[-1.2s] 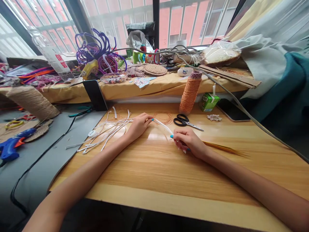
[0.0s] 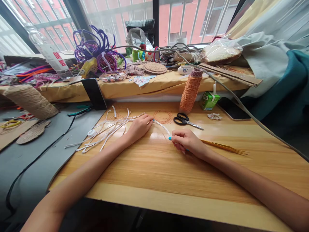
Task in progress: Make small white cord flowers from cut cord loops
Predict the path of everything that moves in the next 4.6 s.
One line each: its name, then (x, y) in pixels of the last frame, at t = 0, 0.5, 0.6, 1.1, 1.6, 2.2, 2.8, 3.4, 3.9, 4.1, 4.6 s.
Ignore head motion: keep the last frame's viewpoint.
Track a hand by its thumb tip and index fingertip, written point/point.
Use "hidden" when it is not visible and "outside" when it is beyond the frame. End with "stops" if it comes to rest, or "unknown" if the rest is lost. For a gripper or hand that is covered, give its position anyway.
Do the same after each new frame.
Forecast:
white cord piece: (164, 128) (162, 127) (162, 126) (161, 122) (159, 121) (161, 124) (160, 124) (159, 122) (160, 124) (161, 127) (161, 127)
left hand: (152, 121)/(155, 120) (151, 118)/(153, 121) (151, 118)/(152, 121) (155, 116)/(158, 123) (164, 124)/(162, 133) (160, 123)/(160, 125) (159, 120)/(159, 127) (161, 124)/(163, 131) (160, 123)/(159, 131) stops
right hand: (170, 139)/(176, 146) (171, 139)/(176, 145) (173, 137)/(178, 144) (167, 135)/(172, 143) (166, 137)/(167, 143) (166, 137)/(169, 144) (166, 137)/(167, 143) (165, 137)/(167, 143) (166, 138)/(169, 145) stops

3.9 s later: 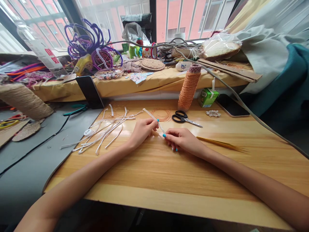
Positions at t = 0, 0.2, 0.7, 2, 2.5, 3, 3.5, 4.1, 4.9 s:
white cord piece: (157, 122) (159, 125) (159, 125) (165, 124) (169, 130) (160, 128) (164, 137) (166, 133) (168, 128)
left hand: (157, 121)/(157, 129) (158, 121)/(156, 128) (159, 122)/(156, 129) (157, 124)/(165, 121) (160, 127)/(170, 122) (158, 119)/(160, 120) (163, 127)/(168, 125) (164, 130)/(166, 130) (166, 131)/(166, 131)
right hand: (164, 136)/(167, 143) (164, 137)/(167, 144) (164, 137)/(167, 144) (165, 134)/(167, 140) (165, 132)/(163, 136) (165, 135)/(162, 137) (165, 138)/(158, 135) (164, 134)/(163, 136) (166, 130)/(166, 133)

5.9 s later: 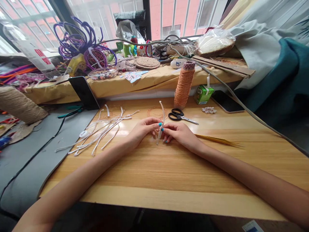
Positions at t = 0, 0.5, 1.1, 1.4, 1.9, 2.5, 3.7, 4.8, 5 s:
white cord piece: (162, 126) (161, 128) (162, 130) (161, 129) (160, 129) (159, 127) (163, 134) stops
left hand: (161, 125)/(163, 124) (162, 128)/(162, 127) (162, 130)/(162, 128) (161, 129)/(161, 129) (161, 128)/(161, 130) (161, 127)/(161, 126) (158, 128)/(158, 127) (161, 125)/(160, 128) (160, 125)/(162, 121)
right hand: (161, 130)/(157, 132) (161, 131)/(158, 135) (162, 131)/(159, 137) (161, 131)/(158, 137) (160, 133)/(158, 137) (160, 136)/(160, 141) (161, 134)/(159, 140) (163, 131)/(159, 138) (163, 130)/(160, 137)

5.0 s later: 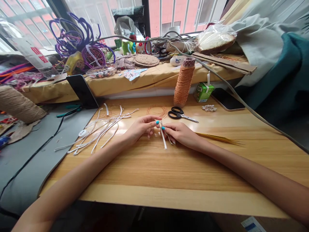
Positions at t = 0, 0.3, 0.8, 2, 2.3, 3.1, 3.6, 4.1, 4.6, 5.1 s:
left hand: (160, 123)/(162, 119) (162, 126)/(163, 125) (161, 125)/(160, 128) (157, 123)/(157, 128) (160, 125)/(161, 126) (161, 126)/(161, 128) (158, 130)/(156, 131) (157, 129)/(156, 132) (151, 113)/(153, 111) (160, 113)/(158, 116)
right hand: (162, 128)/(160, 135) (162, 130)/(158, 138) (161, 132)/(157, 140) (159, 135)/(161, 140) (159, 133)/(164, 141) (162, 132)/(158, 134) (163, 131)/(162, 137) stops

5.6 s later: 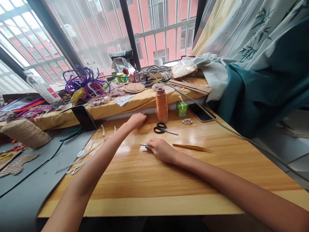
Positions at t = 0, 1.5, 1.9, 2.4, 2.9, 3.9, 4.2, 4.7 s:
white cord piece: (143, 145) (149, 134) (146, 136) (148, 135) (147, 137) (149, 139) stops
orange thread piece: (144, 127) (146, 139) (146, 149) (149, 143) (150, 143) (150, 144) (153, 142) (150, 144)
left hand: (144, 119)/(143, 121) (146, 133)/(146, 135) (148, 136)/(147, 141) (150, 139)/(150, 140) (150, 140)/(151, 141) (149, 142)/(148, 146) (152, 144)/(153, 146) (146, 142)/(148, 144)
right hand: (148, 148)/(148, 151) (151, 136)/(150, 142) (148, 138)/(148, 144) (151, 131)/(152, 140) (150, 132)/(153, 138) (150, 136)/(152, 144) (152, 134)/(155, 141) (150, 139)/(153, 147)

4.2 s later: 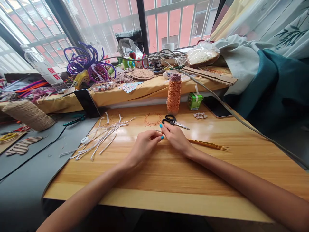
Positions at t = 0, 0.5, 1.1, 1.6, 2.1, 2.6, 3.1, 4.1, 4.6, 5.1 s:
white cord piece: (159, 132) (157, 133) (158, 133) (160, 132) (157, 133) (158, 133) (159, 134) (162, 136) (158, 123) (157, 132)
orange thread piece: (162, 135) (159, 137) (159, 136) (161, 134) (160, 133) hidden hidden (160, 133) (154, 129) (157, 135)
left hand: (162, 137)/(163, 139) (155, 134)/(156, 137) (157, 134)/(154, 138) (159, 135)/(160, 137) (156, 134)/(155, 137) (152, 136)/(153, 140) (159, 137)/(160, 139) (155, 135)/(160, 138) (153, 126)/(153, 130) (153, 132)/(154, 134)
right hand: (162, 126)/(165, 134) (159, 132)/(162, 140) (159, 131)/(160, 138) (161, 126)/(164, 134) (160, 128)/(166, 136) (159, 134)/(159, 139) (160, 132)/(159, 135) (159, 128)/(162, 136) (159, 132)/(161, 139) (160, 132)/(159, 139)

